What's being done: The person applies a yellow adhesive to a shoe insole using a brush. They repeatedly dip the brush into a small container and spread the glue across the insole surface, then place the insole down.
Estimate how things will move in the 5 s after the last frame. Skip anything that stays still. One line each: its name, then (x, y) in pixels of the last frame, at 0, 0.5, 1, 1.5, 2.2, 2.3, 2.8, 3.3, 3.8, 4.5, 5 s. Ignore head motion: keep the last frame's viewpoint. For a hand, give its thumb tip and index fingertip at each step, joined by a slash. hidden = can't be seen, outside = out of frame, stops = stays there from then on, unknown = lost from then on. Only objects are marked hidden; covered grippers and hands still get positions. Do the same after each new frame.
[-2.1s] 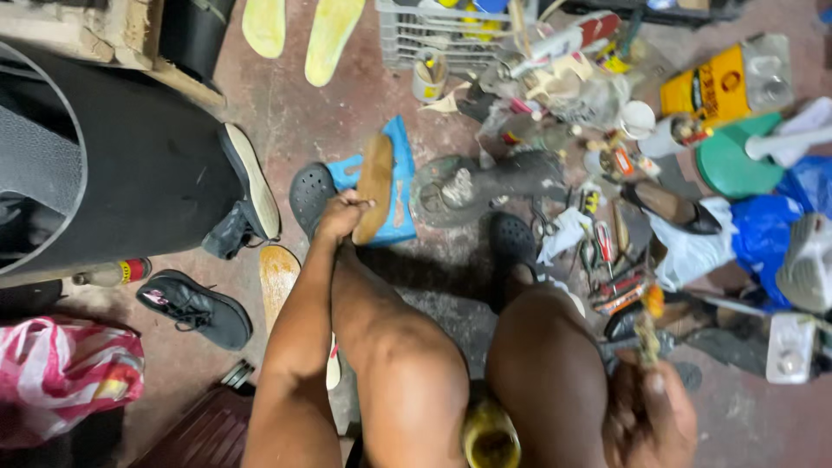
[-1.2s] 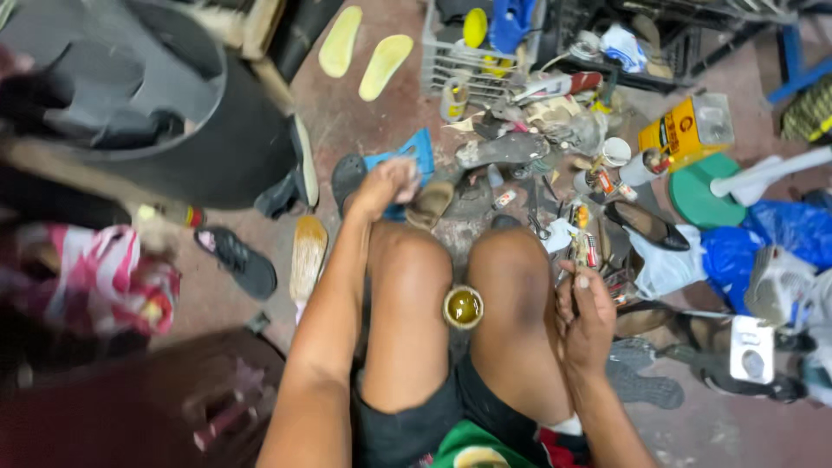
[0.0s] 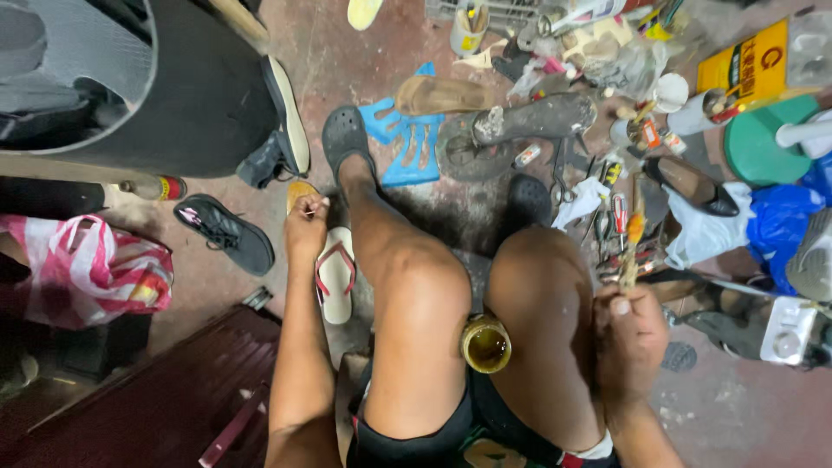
tan cork insole: (443, 95) (443, 95) (443, 95) (443, 95) (455, 80) (460, 75) (378, 37) (308, 186) (339, 236) (386, 264) (420, 264)
glue-crusted brush with orange tip: (630, 260) (472, 375) (702, 314) (822, 239) (798, 217) (795, 215) (779, 200) (671, 320) (504, 314) (581, 425) hidden
small jar of yellow glue: (486, 344) (475, 341) (573, 285) (668, 249) (720, 254) (725, 255) (647, 253) (589, 317) (489, 332) (488, 347) (488, 347)
left hand: (330, 193)/(323, 199) (322, 253)/(327, 244) (286, 256)/(287, 238) (454, 69)/(429, 55) (421, 75)/(425, 68) (427, 66)/(431, 61) (379, 32)/(364, 12) (235, 328)/(261, 275) (337, 410)/(326, 374) (326, 429)/(336, 386) (358, 419)/(368, 379)
right hand: (624, 305)/(606, 296) (477, 411)/(498, 387) (576, 380)/(636, 334) (684, 294)/(741, 271) (725, 244)/(756, 211) (731, 246)/(762, 208) (658, 288)/(698, 230) (569, 375)/(630, 325) (472, 374)/(515, 355) (617, 458)/(617, 433) (510, 416)/(533, 410)

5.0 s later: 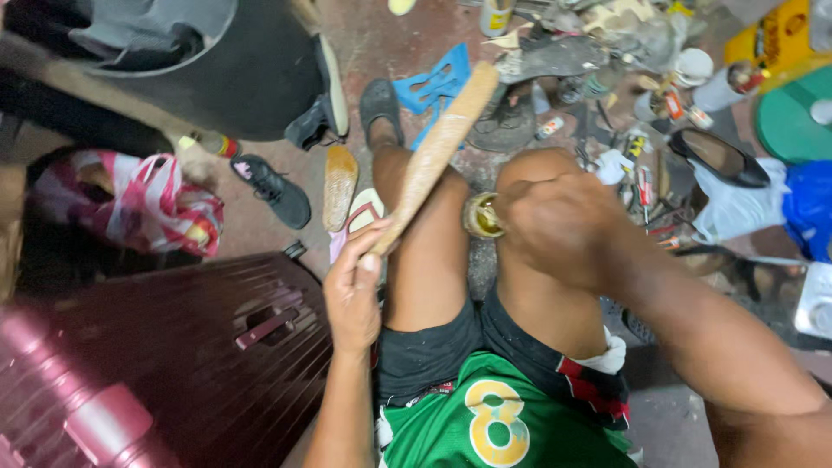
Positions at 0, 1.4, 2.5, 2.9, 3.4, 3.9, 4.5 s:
tan cork insole: (435, 156) (451, 164) (457, 171) (453, 169) (457, 172) stops
glue-crusted brush with orange tip: hidden (533, 211) (518, 189) (536, 190) (504, 200) (544, 198) (501, 194)
right hand: (501, 229)/(521, 227) (571, 237)/(571, 208) (542, 220)/(536, 191) (564, 221)/(565, 191) (540, 229)/(530, 201) (575, 232)/(570, 201) (538, 223)/(531, 193)

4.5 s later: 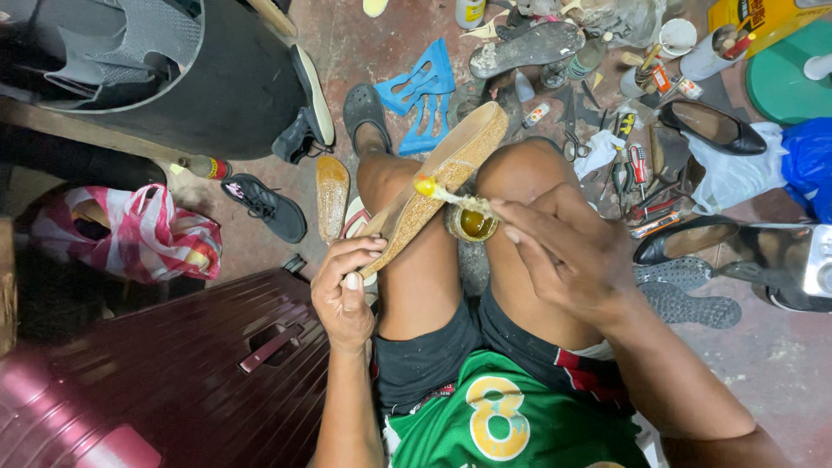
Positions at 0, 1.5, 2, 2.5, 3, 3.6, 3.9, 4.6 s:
tan cork insole: (433, 187) (435, 188) (436, 190) (435, 185) (434, 184) (424, 179) (425, 182) (421, 175)
glue-crusted brush with orange tip: (473, 204) (495, 199) (546, 219) (464, 243) (483, 229) (545, 230) (488, 229) (615, 230)
left hand: (354, 274)/(373, 257) (355, 275)/(372, 256) (355, 273)/(371, 255) (353, 274)/(371, 255) (351, 272)/(370, 253) (338, 277)/(365, 253) (339, 279)/(366, 254) (335, 269)/(364, 249)
right hand: (514, 229)/(501, 201) (529, 226)/(519, 201) (577, 245)/(577, 221) (505, 261)/(489, 234) (516, 256)/(506, 227) (590, 252)/(580, 226) (511, 243)/(517, 238) (650, 248)/(623, 215)

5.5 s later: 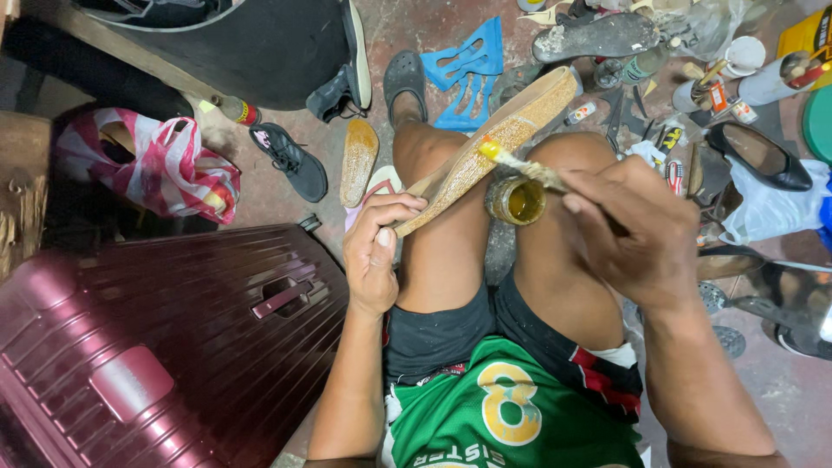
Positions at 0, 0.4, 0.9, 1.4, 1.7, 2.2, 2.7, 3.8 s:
glue-crusted brush with orange tip: (538, 173) (535, 184) (506, 213) (488, 235) (476, 238) (498, 226) (492, 240) (484, 235)
right hand: (562, 201)/(563, 178) (566, 208)/(570, 185) (536, 234)/(527, 208) (527, 259)/(510, 235) (519, 271)/(494, 246) (527, 252)/(518, 236) (530, 266)/(514, 236) (531, 253)/(508, 228)

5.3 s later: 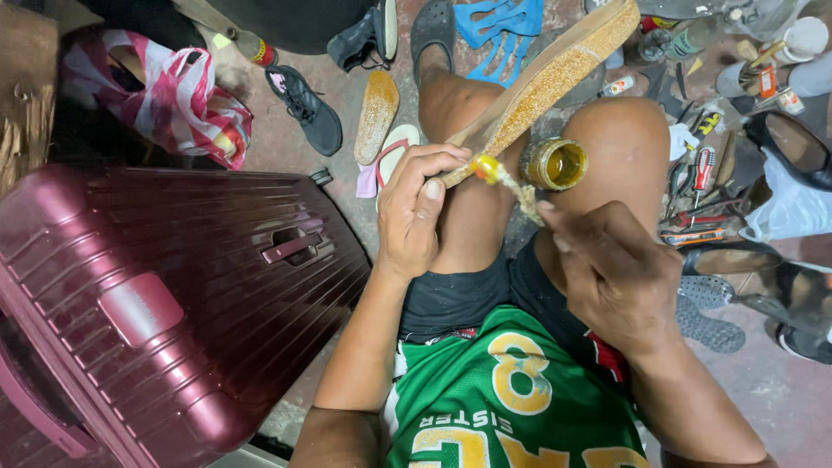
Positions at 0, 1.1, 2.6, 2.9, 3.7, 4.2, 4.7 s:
tan cork insole: (539, 91) (516, 76) (489, 119) stops
glue-crusted brush with orange tip: (523, 195) (657, 94) (737, 189) (628, 150) (580, 134) (606, 162) (495, 206)
left hand: (435, 182)/(458, 162) (399, 167)/(430, 147) (399, 207)/(416, 188) (396, 209)/(416, 189) stops
right hand: (560, 227)/(546, 209) (642, 151)/(641, 118) (777, 205)/(750, 186) (653, 184)/(672, 152) (605, 167)/(608, 137) (634, 195)/(642, 161) (530, 230)/(518, 206)

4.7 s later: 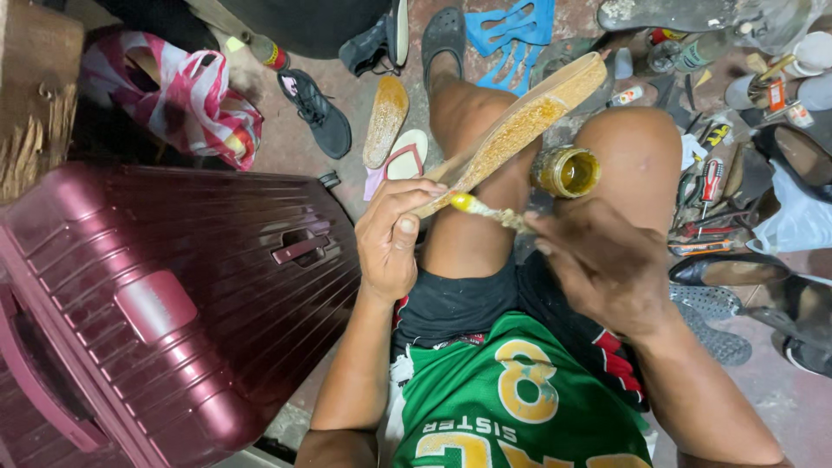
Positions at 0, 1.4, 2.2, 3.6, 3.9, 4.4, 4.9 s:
tan cork insole: (510, 135) (522, 138) (392, 177) (472, 162) (492, 155) (488, 162) (457, 88)
glue-crusted brush with orange tip: (508, 218) (793, 39) (399, 44) (676, 31) (724, 20) (708, 14) (734, 51)
left hand: (408, 215)/(430, 197) (366, 203)/(402, 187) (370, 185)/(333, 129) (381, 277)/(377, 266) (402, 282)/(393, 275) (410, 281)/(393, 254) (346, 194)/(364, 159)
right hand: (543, 243)/(532, 219) (726, 95)/(727, 96) (377, 185)/(407, 127) (600, 98)/(645, 97) (621, 94)/(647, 83) (609, 84)/(628, 72) (736, 99)/(743, 92)

